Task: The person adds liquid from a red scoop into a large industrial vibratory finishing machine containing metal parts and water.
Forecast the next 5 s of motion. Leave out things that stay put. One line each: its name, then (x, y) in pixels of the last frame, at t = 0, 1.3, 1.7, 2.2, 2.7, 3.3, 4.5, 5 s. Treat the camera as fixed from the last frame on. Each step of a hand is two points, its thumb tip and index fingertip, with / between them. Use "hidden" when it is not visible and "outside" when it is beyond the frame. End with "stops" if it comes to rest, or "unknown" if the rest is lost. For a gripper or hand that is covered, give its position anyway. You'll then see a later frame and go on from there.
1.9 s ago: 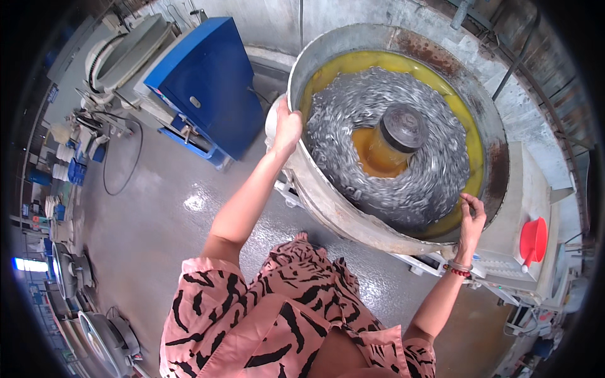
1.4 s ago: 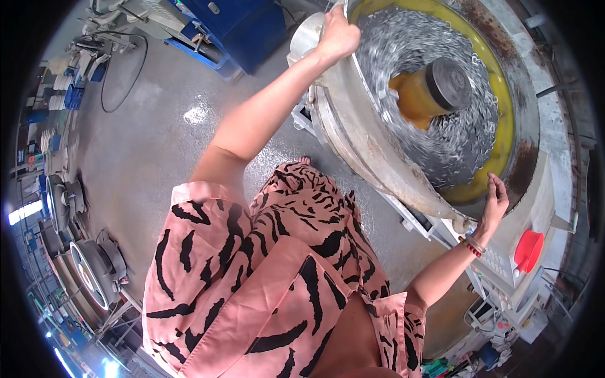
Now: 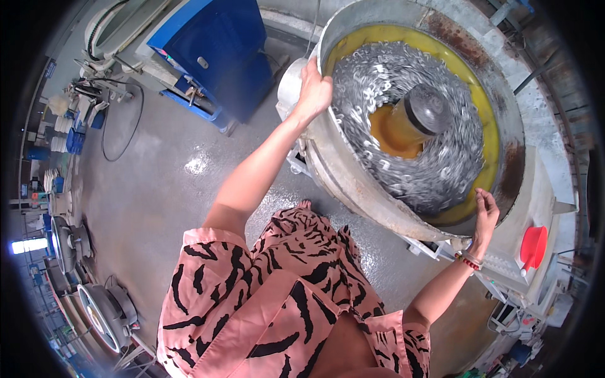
left hand: (326, 77)/(312, 58) (335, 82)/(324, 57) (331, 42)/(319, 42) (328, 35)/(327, 25) (333, 36)/(336, 30) (337, 39)/(335, 33) (342, 37)/(344, 29) (331, 34)/(329, 29)
right hand: (480, 194)/(479, 190) (473, 195)/(492, 181) (475, 196)/(494, 185) (485, 205)/(501, 197) (491, 202)/(503, 198) (487, 205)/(503, 198) (493, 208)/(506, 199) (492, 199)/(502, 189)

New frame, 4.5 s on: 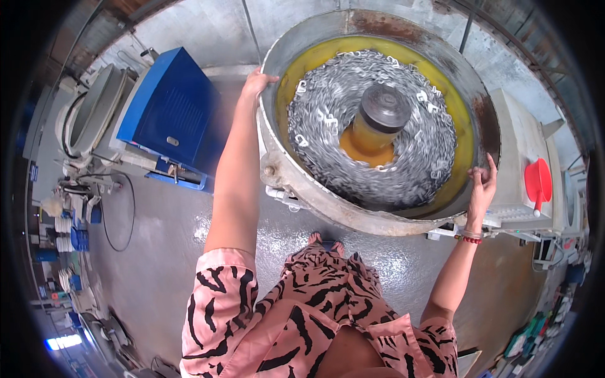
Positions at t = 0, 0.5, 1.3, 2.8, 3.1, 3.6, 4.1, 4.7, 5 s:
left hand: (277, 79)/(277, 69) (267, 80)/(265, 74) (266, 75)/(255, 74) (272, 74)/(267, 75) (276, 74)/(271, 72) (286, 71)/(282, 70) (271, 80)/(264, 81) (269, 75)/(268, 76) (269, 82)/(266, 80)
right hand: (477, 170)/(487, 155) (474, 163)/(479, 148) (476, 163)/(481, 150) (475, 158)/(472, 151) (466, 140)/(462, 136) (268, 75)/(275, 74) (482, 164)/(504, 155) (465, 157)/(469, 145) (467, 31)/(451, 32)

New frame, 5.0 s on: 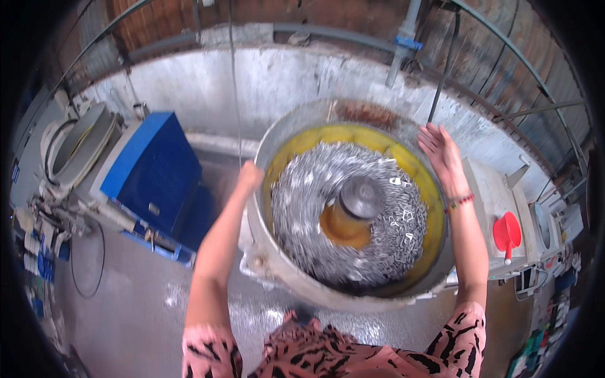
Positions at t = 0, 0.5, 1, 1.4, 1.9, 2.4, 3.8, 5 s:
right hand: (441, 126)/(427, 126) (402, 34)/(405, 39) (408, 47)/(425, 32) (395, 103)/(389, 103) (313, 128)/(326, 132) (313, 131)/(325, 136) (271, 213)/(278, 205) (425, 266)/(429, 254)

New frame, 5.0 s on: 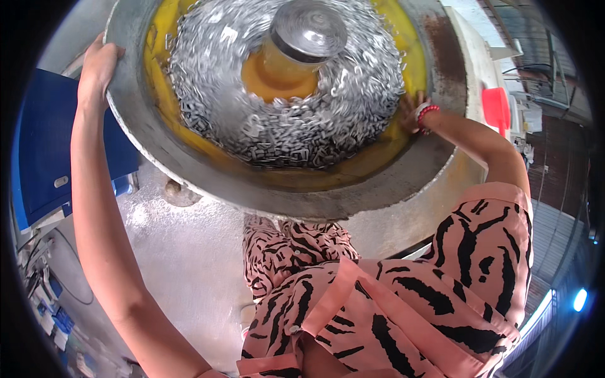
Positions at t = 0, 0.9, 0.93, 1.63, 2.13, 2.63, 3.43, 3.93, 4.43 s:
left hand: (118, 48)/(122, 31) (107, 70)/(108, 47) (107, 70)/(107, 47) (119, 59)/(119, 38) (121, 60)/(117, 38) (123, 62)/(113, 39) (133, 42)/(131, 22) (139, 39)/(143, 15) (115, 54)/(119, 33)
right hand: (399, 119)/(400, 103) (398, 38)/(399, 18) (395, 36)/(397, 17) outside outside outside (190, 128)/(189, 111) (392, 126)/(376, 125) (399, 94)/(402, 70)

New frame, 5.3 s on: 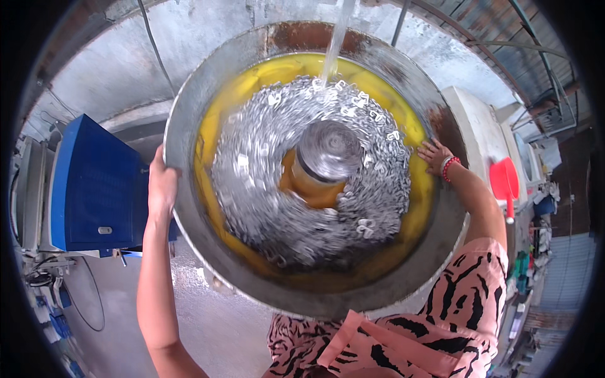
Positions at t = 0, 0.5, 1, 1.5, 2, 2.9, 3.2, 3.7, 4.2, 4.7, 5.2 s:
left hand: (173, 171)/(175, 143) (169, 183)/(168, 152) (179, 165)/(178, 138) (175, 170)/(170, 147) (173, 174)/(169, 148) (181, 177)/(172, 144) (176, 176)/(167, 146) (174, 161)/(175, 135) (169, 165)/(171, 141) (176, 157)/(177, 138) (174, 161)/(172, 140)
right hand: (426, 172)/(418, 155) (387, 108)/(378, 93) (398, 129)/(402, 130) (343, 35)/(340, 31) (327, 51)/(323, 53) (267, 69)/(284, 73) (219, 112)/(232, 103) (289, 272)/(276, 257) (410, 225)/(401, 223) (378, 256)/(384, 239) (297, 102)/(284, 108)

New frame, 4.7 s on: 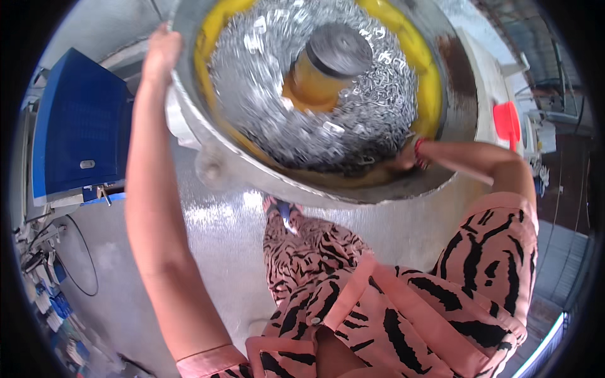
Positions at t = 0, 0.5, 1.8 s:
right hand: (384, 169)/(388, 155) outside/(301, 3) (327, 85)/(318, 57)

